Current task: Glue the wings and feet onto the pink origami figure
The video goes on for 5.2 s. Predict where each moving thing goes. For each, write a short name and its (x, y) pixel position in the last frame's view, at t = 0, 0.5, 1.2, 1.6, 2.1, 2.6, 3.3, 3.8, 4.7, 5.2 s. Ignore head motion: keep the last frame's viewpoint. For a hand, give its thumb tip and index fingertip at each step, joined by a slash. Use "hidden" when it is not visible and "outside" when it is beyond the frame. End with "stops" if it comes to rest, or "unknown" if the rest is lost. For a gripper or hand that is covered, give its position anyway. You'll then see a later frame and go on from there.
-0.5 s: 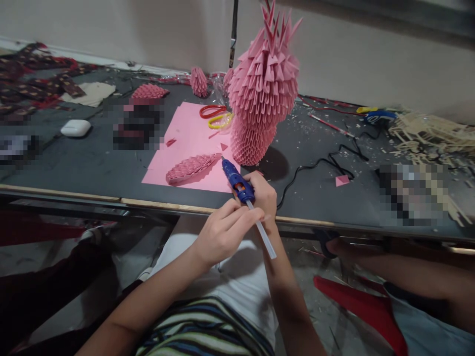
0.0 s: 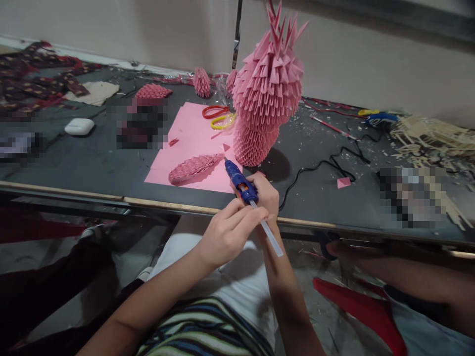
blue hot glue gun: (240, 182) (246, 183) (262, 171) (257, 176) (275, 184) (257, 184) (264, 185) (266, 185) (269, 183) (262, 187)
long pink origami wing: (194, 168) (194, 168) (194, 168) (204, 162) (199, 183) (195, 185) stops
left hand: (260, 220)/(268, 216) (267, 224)/(289, 208) (244, 189)/(240, 163) (209, 168)/(205, 153) (195, 164)/(206, 159) (204, 181)/(216, 159) (200, 176)/(216, 162) (199, 173)/(217, 165) stops
right hand: (242, 186)/(242, 186) (240, 186)/(246, 189) (242, 178)/(250, 182) (241, 181)/(248, 181) (252, 185)/(263, 190) (249, 188)/(248, 194) (251, 186)/(261, 196) (253, 189)/(262, 195) (256, 186)/(267, 194) (251, 192)/(259, 195)

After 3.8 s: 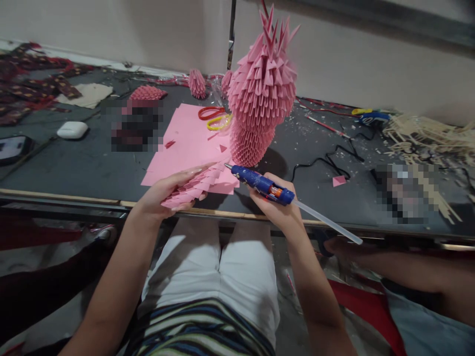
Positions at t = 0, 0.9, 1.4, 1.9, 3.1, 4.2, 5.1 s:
blue hot glue gun: (263, 185) (266, 184) (260, 188) (255, 193) (255, 189) (257, 186) (267, 190)
long pink origami wing: (194, 188) (194, 188) (193, 188) (193, 188) (193, 187) (192, 184) (190, 172)
left hand: (196, 174)/(214, 166) (199, 176)/(213, 166) (197, 174)/(212, 165) (197, 174)/(210, 165) (197, 174)/(210, 168) (196, 171)/(208, 165) (195, 161)/(195, 163)
right hand: (251, 189)/(259, 195) (253, 187)/(265, 194) (248, 193)/(256, 195) (245, 199)/(253, 201) (245, 195)/(255, 198) (255, 188)/(258, 197) (256, 189)/(265, 199)

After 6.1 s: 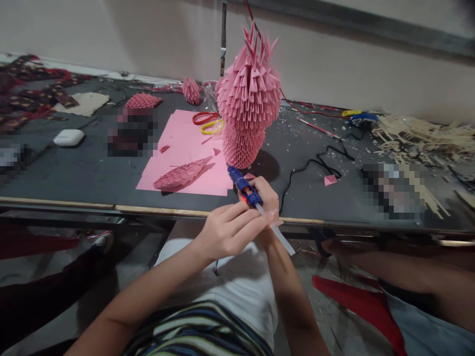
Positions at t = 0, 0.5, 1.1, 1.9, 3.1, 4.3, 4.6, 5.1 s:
blue hot glue gun: (245, 187) (243, 187) (250, 185) (243, 189) (243, 189) (254, 178) (256, 178) (267, 184)
long pink origami wing: (182, 176) (182, 176) (182, 176) (197, 184) (195, 184) (195, 183) (196, 184) (182, 169)
left hand: (263, 225)/(276, 215) (259, 218)/(266, 214) (197, 186)/(188, 159) (199, 191)/(199, 173) (199, 191)/(201, 174) (198, 191)/(201, 173) (197, 192)/(200, 175) (191, 180)/(178, 151)
right hand: (241, 194)/(243, 194) (242, 193)/(242, 192) (240, 185)/(245, 190) (237, 194)/(244, 199) (236, 192)/(246, 199) (243, 182)/(247, 186) (246, 182)/(250, 186) (263, 186)/(268, 191)

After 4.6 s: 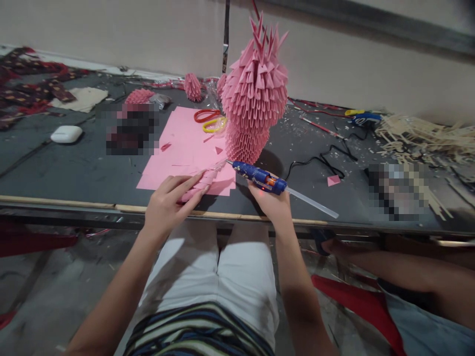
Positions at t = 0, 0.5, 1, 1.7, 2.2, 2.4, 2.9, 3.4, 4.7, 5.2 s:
blue hot glue gun: (260, 178) (271, 184) (286, 184) (278, 184) (280, 184) (279, 184) (280, 185) (282, 187) stops
long pink origami wing: (199, 184) (187, 169) (171, 62) (188, 68) (194, 74) (195, 77) (197, 79) (201, 85) (204, 87) (208, 90)
left hand: (199, 191)/(203, 174) (194, 180)/(181, 150) (190, 91)/(170, 56) (190, 78)/(182, 54) (197, 87)/(188, 55) (200, 89)/(190, 57) (199, 92)/(191, 62) (203, 99)/(197, 71) (206, 101)/(204, 71) (207, 105)/(207, 70)
right hand: (249, 182)/(253, 186) (267, 186)/(272, 191) (278, 181)/(284, 192) (271, 183)/(279, 189) stops

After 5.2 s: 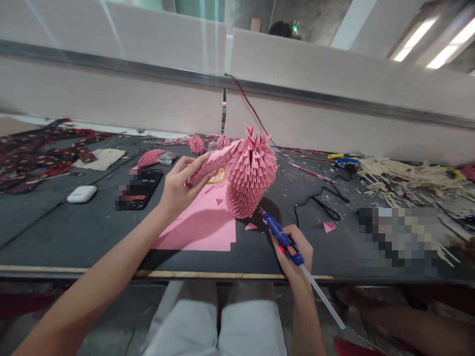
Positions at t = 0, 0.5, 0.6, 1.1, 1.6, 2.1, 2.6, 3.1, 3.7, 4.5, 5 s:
blue hot glue gun: (283, 238) (282, 238) (282, 237) (283, 238) (282, 238) (281, 238) (282, 239) (282, 237) (293, 219) (289, 204) (289, 204)
right hand: (273, 234)/(280, 242) (273, 234)/(280, 242) (273, 234)/(280, 242) (273, 234)/(280, 242) (274, 234)/(279, 242) (275, 234)/(280, 241) (276, 235)/(279, 241) (277, 233)/(279, 239) (294, 226)/(294, 217) (256, 117)/(237, 117) (248, 116)/(232, 126)

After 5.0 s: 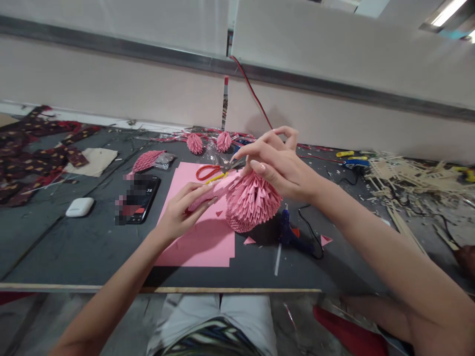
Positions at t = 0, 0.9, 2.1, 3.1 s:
left hand: (208, 202)/(217, 184) (210, 204)/(216, 184) (200, 217)/(200, 188) (215, 220)/(223, 189)
right hand: (252, 162)/(233, 160) (246, 160)/(229, 163) (238, 161)/(220, 160) (242, 160)/(216, 163)

